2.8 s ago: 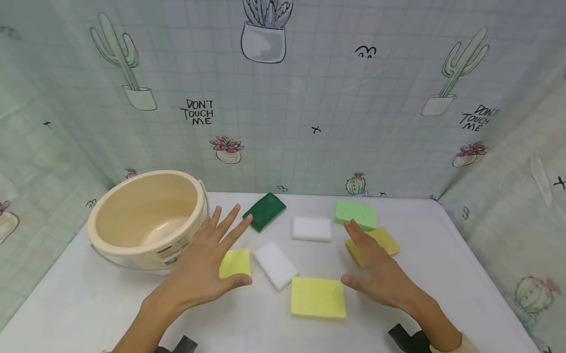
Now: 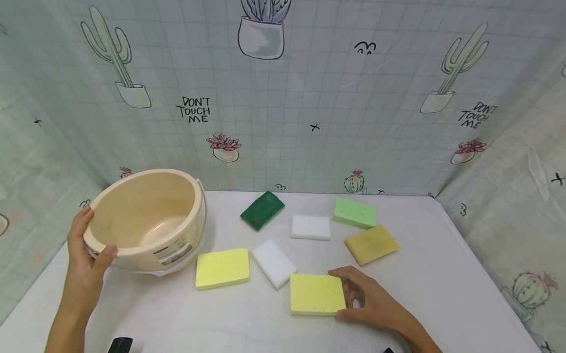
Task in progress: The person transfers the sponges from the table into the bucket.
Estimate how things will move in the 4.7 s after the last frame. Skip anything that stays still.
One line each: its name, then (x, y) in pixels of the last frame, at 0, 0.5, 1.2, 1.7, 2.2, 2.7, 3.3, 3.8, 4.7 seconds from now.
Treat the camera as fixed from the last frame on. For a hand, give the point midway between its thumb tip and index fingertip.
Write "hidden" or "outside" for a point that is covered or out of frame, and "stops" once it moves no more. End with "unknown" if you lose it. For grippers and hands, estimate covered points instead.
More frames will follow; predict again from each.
bright yellow sponge: (317, 294) (303, 281) (278, 246) (247, 221) (211, 206) (180, 194) (140, 198) (134, 215) (132, 219)
right hand: (332, 295) (321, 280) (297, 245) (267, 223) (231, 208) (202, 196) (162, 196) (152, 214) (150, 215)

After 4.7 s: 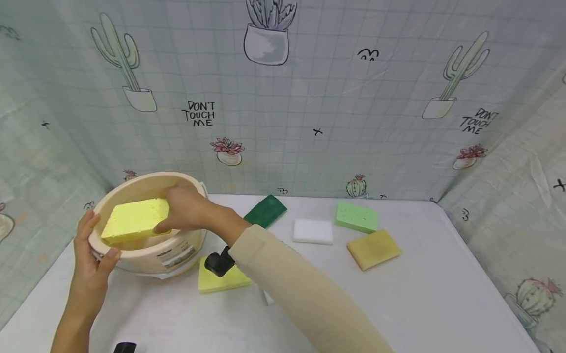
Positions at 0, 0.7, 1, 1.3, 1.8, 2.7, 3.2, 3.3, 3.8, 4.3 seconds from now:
bright yellow sponge: (136, 221) (157, 242) stops
right hand: (154, 217) (146, 217) (155, 216) (175, 221) (214, 243) (233, 270) (241, 270) stops

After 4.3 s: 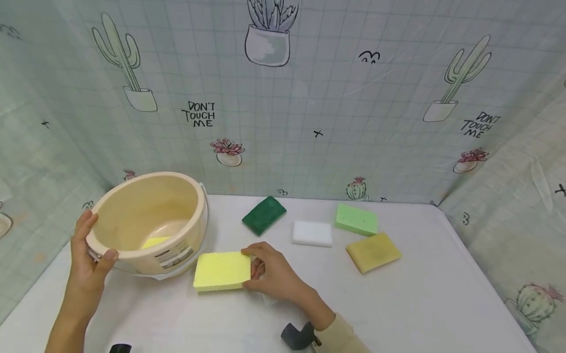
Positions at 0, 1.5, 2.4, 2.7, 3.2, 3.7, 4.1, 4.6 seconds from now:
bright yellow sponge: (223, 271) (196, 211) (156, 202) (143, 212) (131, 219) (131, 219) (131, 219) (163, 236)
right hand: (240, 269) (222, 214) (181, 203) (166, 208) (155, 213) stops

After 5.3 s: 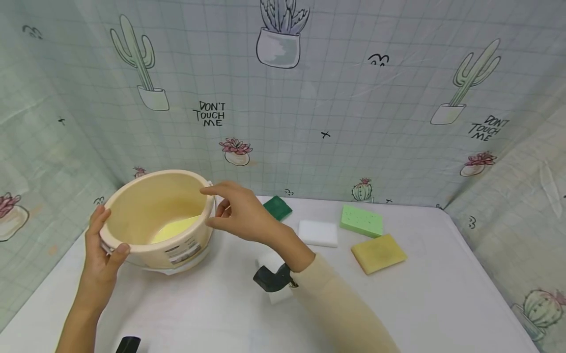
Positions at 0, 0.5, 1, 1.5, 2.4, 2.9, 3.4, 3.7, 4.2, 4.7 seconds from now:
mustard yellow sponge: (378, 254) (378, 254) (378, 254) (378, 254) (379, 253) (380, 253) (375, 254) (375, 254) (374, 248) (366, 240)
right hand: (202, 207) (249, 217) (293, 232) (337, 237) (390, 246) (392, 250) (387, 260) (389, 262) (389, 255) (382, 249)

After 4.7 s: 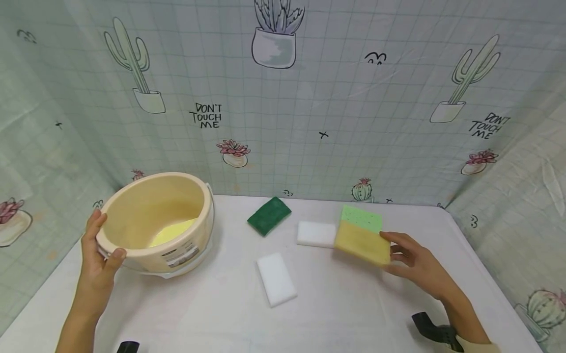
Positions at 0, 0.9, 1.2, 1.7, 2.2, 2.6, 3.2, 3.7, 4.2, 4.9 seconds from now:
mustard yellow sponge: (363, 243) (347, 234) (342, 228) (335, 221) (327, 218) (320, 212) (305, 206) (280, 197) (241, 194) (174, 199)
right hand: (381, 250) (366, 239) (362, 234) (356, 228) (348, 225) (342, 221) (327, 215) (302, 207) (264, 203) (199, 205)

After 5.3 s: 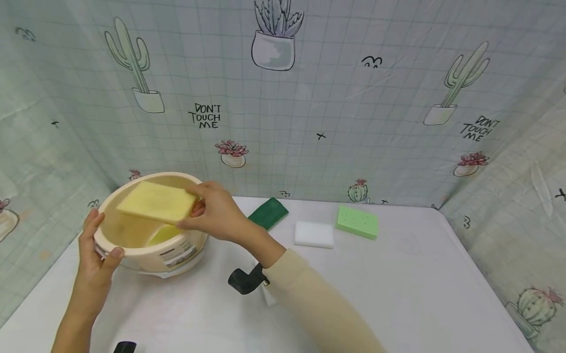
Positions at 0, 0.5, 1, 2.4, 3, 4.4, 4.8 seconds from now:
mustard yellow sponge: (157, 202) (143, 207) (143, 210) (158, 234) stops
right hand: (178, 207) (164, 210) (162, 211) (156, 203) (189, 208) (336, 218) (358, 217)

